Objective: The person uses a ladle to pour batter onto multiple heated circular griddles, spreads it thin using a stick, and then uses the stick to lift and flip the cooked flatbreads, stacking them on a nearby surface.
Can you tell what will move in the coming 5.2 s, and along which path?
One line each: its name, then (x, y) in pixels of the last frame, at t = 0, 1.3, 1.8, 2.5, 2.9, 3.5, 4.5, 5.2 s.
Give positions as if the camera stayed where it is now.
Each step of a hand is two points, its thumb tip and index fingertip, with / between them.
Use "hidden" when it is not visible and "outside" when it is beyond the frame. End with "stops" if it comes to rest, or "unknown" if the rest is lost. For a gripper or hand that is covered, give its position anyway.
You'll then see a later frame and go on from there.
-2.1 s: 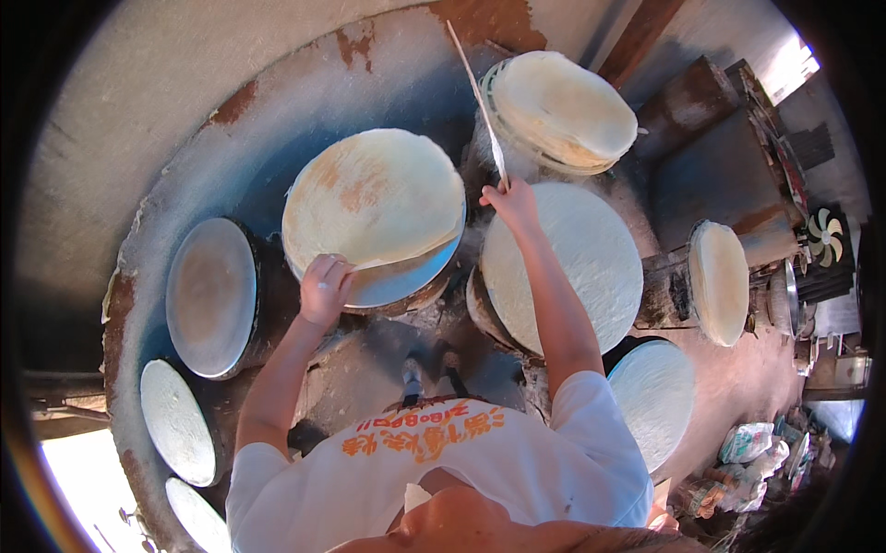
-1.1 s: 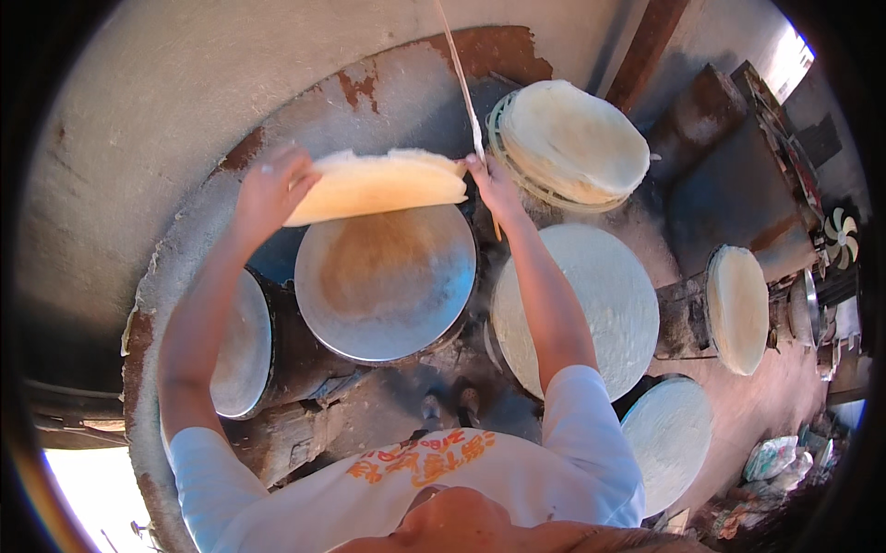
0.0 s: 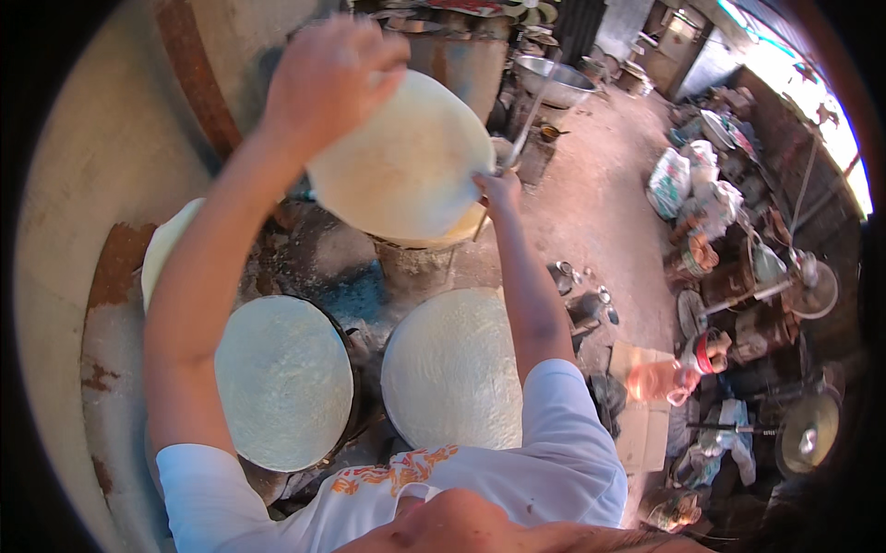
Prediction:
long wooden spreading stick: (526, 127) (155, 437) outside outside outside hidden hidden outside
thin round flatbread: (404, 159) (397, 189) stops
left hand: (374, 75)/(377, 49) outside outside outside outside unknown
right hand: (465, 178)/(475, 173) (174, 466)/(191, 464) outside outside outside unknown

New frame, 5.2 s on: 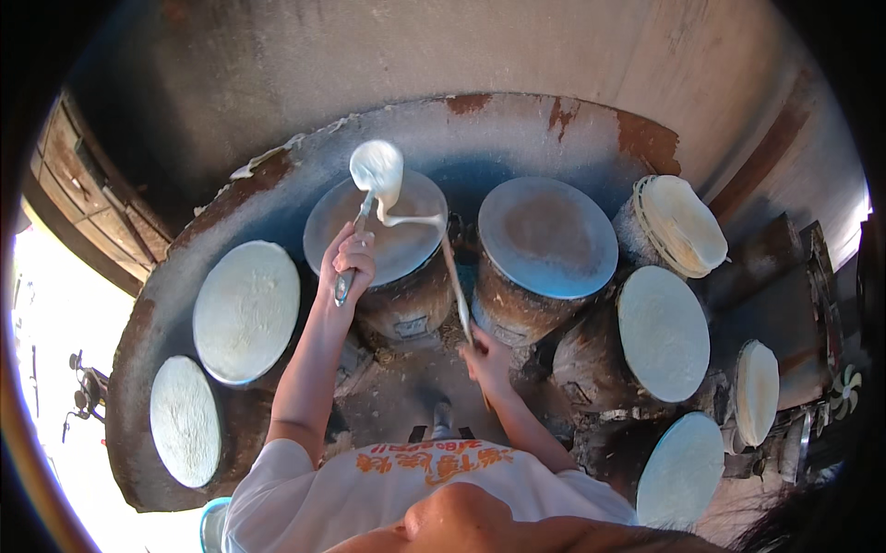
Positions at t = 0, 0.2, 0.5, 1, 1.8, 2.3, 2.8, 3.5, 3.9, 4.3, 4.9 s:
long wooden spreading stick: (460, 297) (456, 258) (441, 232) (440, 214) (408, 198) (416, 180) (403, 220) (397, 198) (375, 197) (365, 223) (414, 223)
metal ladle: (364, 214) (414, 195) (412, 174) (359, 173) (328, 209) (331, 229) (331, 213) (321, 225) (314, 244) (330, 264) (377, 268)
left hand: (349, 224)/(343, 244) (385, 212)/(381, 227) (391, 198)/(389, 208) (366, 200)/(366, 190) (334, 253)/(325, 232) (339, 277)/(324, 261) (337, 260)/(321, 253) (343, 280)/(317, 269) (334, 289)/(309, 281) (352, 313)/(330, 297) (389, 330)/(370, 304)
right hand: (461, 348)/(463, 322) (453, 301)/(460, 283) (445, 276)/(450, 257) (443, 269)/(442, 248) (431, 233)/(424, 224) (446, 210)/(434, 204) (448, 245)/(436, 234) (437, 201)/(424, 194) (427, 210)/(411, 209) (423, 209)/(404, 207) (461, 226)/(447, 220)

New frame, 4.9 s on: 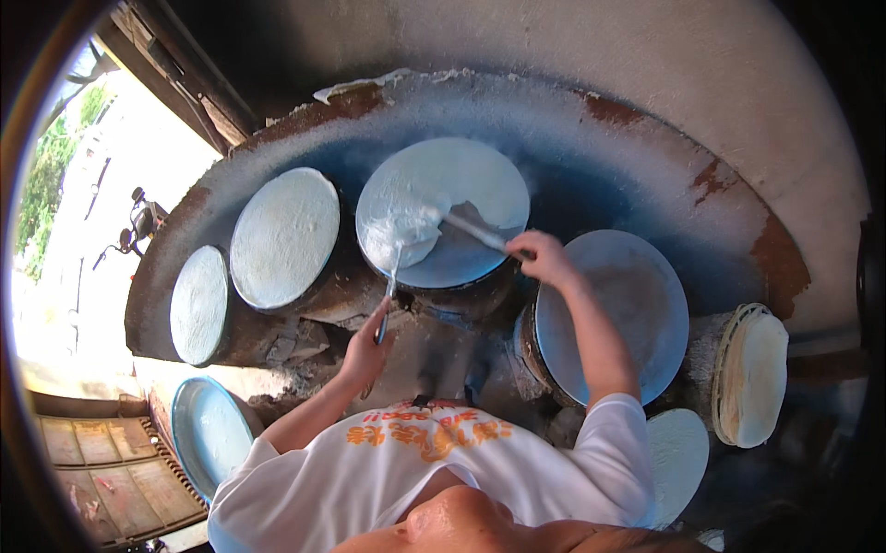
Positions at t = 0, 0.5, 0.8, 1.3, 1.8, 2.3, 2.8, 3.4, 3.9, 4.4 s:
long wooden spreading stick: (475, 231) (357, 269) (397, 282) (448, 274) (495, 287) (489, 244) (502, 294) (411, 258) (621, 406) (635, 389)
metal ladle: (392, 286) (270, 236) (250, 251) (275, 251) (392, 229) (414, 209) (408, 208) (342, 206) (625, 315) (648, 338)
left hand: (390, 338)/(383, 303) (275, 279)/(275, 238) (251, 295)/(258, 254) (272, 295)/(280, 254) (372, 274)/(382, 234) (402, 218)/(410, 211) (406, 216)/(395, 222) (334, 207)/(313, 232) (610, 301)/(575, 310) (641, 342)/(648, 341)
right hand: (526, 260)/(513, 245) (357, 296)/(363, 284) (387, 304)/(402, 294) (439, 329)/(452, 315) (492, 342)/(496, 325) (507, 305)/(514, 294) (478, 332)/(482, 323) (442, 311)/(451, 293) (556, 436)/(580, 429) (582, 413)/(604, 409)

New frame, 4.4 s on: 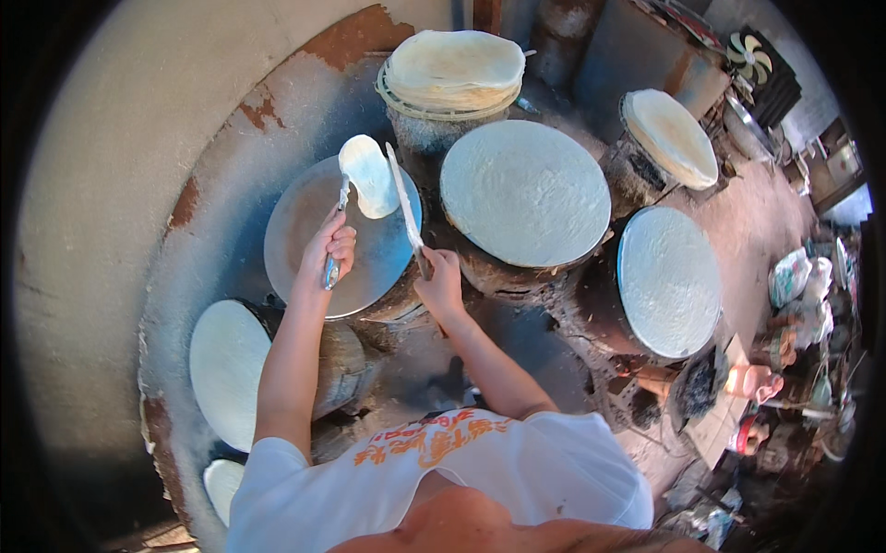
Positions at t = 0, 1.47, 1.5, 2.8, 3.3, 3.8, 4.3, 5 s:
long wooden spreading stick: (408, 214) (339, 186) (336, 187) (334, 229) (344, 239) (386, 208) (308, 311) (368, 325)
metal ladle: (343, 205) (272, 237) (270, 239) (338, 314) (331, 340) (328, 323) (238, 342) hidden
left hand: (345, 213)/(348, 204) (291, 280)/(274, 260) (290, 284)/(273, 264) (379, 366)/(349, 348) (380, 396)/(351, 380) (372, 369)/(342, 351) (277, 390)/(251, 358) unknown
right hand: (425, 274)/(426, 249) (393, 223)/(378, 212) (389, 222)/(374, 213) (393, 198)/(378, 200) (413, 197)/(392, 202) (439, 204)/(424, 201) (341, 336)/(337, 323) (408, 355)/(404, 336)

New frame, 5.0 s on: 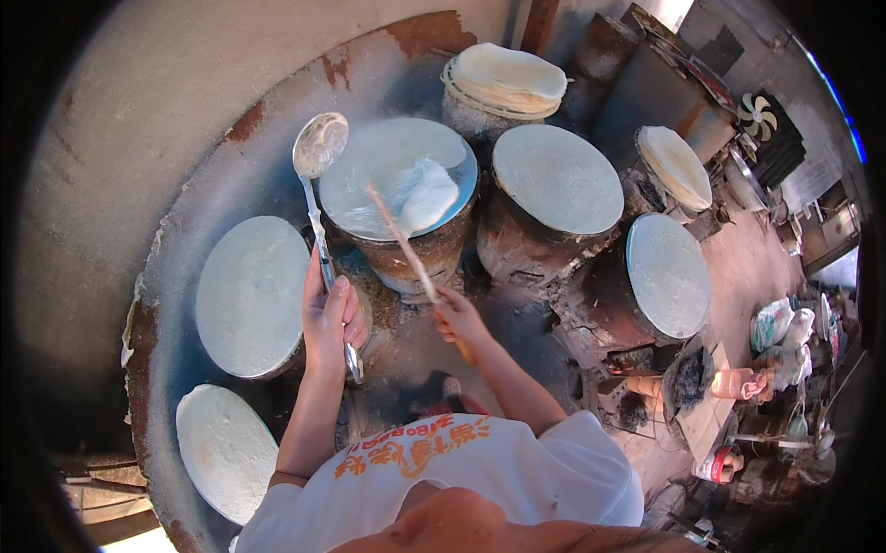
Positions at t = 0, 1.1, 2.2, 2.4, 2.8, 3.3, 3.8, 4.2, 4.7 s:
long wooden spreading stick: (411, 259) (466, 187) (432, 226) (390, 377) (305, 517) (247, 523) outside outside outside
metal ladle: hidden (418, 162) (387, 313) outside outside outside outside stops
right hand: (444, 292)/(442, 276) (509, 221)/(504, 212) (490, 251)/(479, 238) (473, 353)/(453, 347) (352, 486)/(332, 484) (264, 496)/(253, 493) (238, 536)/(223, 529) outside outside

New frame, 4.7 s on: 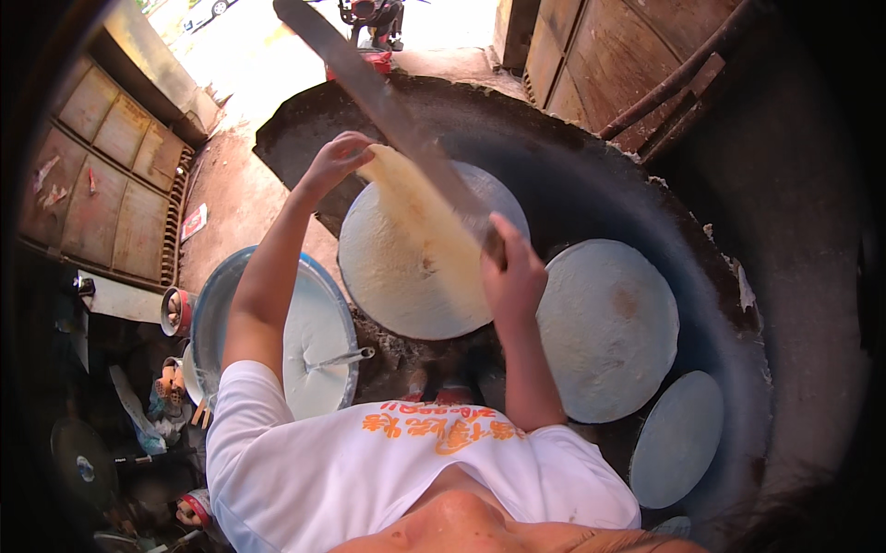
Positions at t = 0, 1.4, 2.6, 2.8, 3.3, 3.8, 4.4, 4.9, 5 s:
long wooden spreading stick: (401, 131) (555, 151) (702, 328) (704, 311) (672, 256) (681, 238) (725, 348) (743, 473) (737, 527)
thin round flatbread: (418, 242) (429, 211) (630, 360) (615, 347) (602, 336) (608, 334) (648, 397) (619, 470) (631, 512)
left hand: (369, 154)/(374, 139) (369, 236)/(373, 225) (564, 398)/(591, 383) (588, 284)/(603, 262) (596, 250)/(607, 221) (612, 249)/(600, 240) (609, 395)/(625, 383) (548, 490)/(579, 485) (564, 514)/(595, 512)
right hand: (494, 241)/(499, 211) (551, 233)/(547, 260) (648, 381)/(656, 390) (661, 375)/(666, 380) (664, 316)/(675, 310) (668, 314)/(676, 317) (659, 414)/(672, 408) (639, 479)/(650, 490) (638, 522)/(643, 528)

